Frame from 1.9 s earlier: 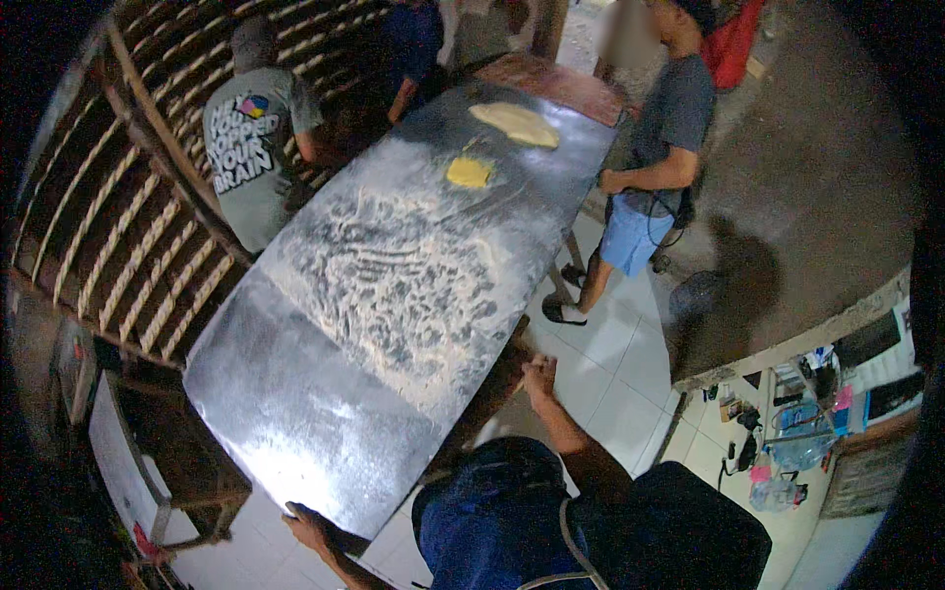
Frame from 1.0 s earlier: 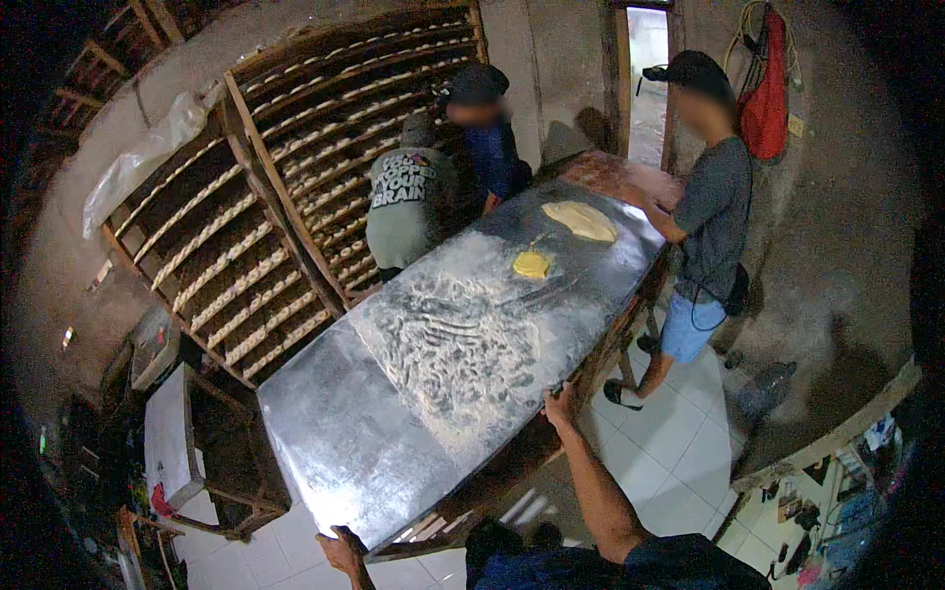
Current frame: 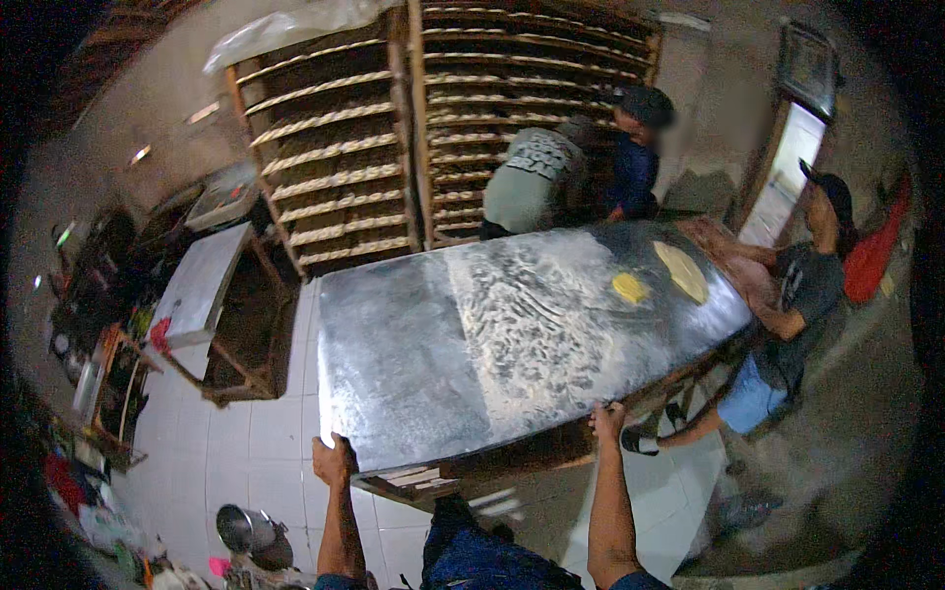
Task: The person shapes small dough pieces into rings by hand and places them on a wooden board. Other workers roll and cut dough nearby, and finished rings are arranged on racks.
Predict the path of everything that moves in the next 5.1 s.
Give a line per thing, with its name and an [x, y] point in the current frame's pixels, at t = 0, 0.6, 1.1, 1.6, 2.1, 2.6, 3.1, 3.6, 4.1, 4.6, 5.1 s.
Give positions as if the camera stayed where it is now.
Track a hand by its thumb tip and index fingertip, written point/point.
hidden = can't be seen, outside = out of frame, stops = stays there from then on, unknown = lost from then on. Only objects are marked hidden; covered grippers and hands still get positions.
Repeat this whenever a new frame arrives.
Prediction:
right hand: [597, 403]/[612, 404] [599, 402]/[612, 403] [600, 402]/[613, 404] [599, 401]/[613, 404] [600, 401]/[602, 410] [602, 400]/[589, 413] [599, 401]/[592, 412] [606, 402]/[596, 408] [599, 402]/[589, 413] stops

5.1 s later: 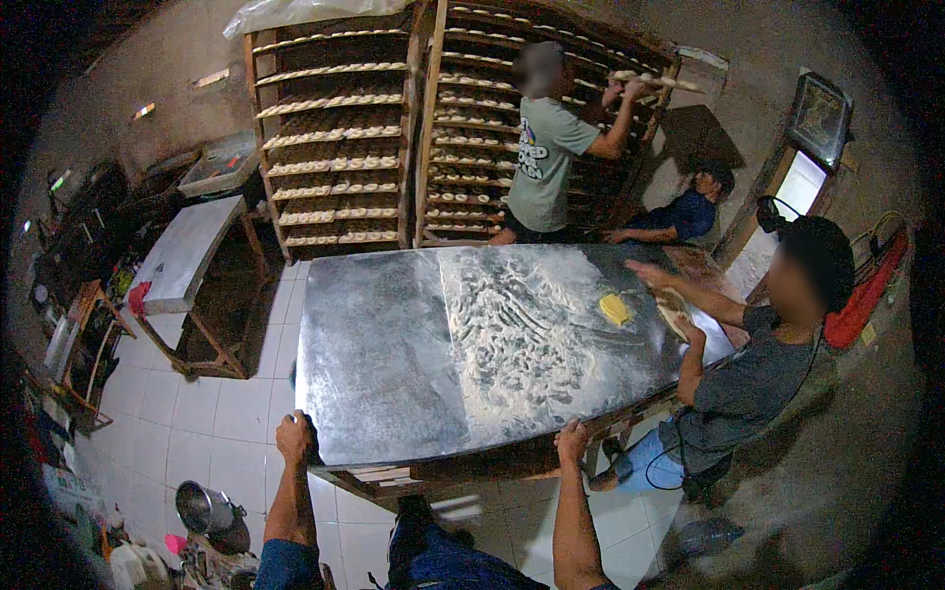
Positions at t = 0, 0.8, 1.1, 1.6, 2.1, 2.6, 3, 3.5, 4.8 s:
left hand: [304, 414]/[296, 421] [299, 408]/[293, 414] [289, 411]/[273, 406] [273, 417]/[261, 417] [304, 428]/[293, 422] [309, 449]/[293, 440] [321, 448]/[292, 428] [314, 451]/[309, 444] [328, 454]/[311, 443]

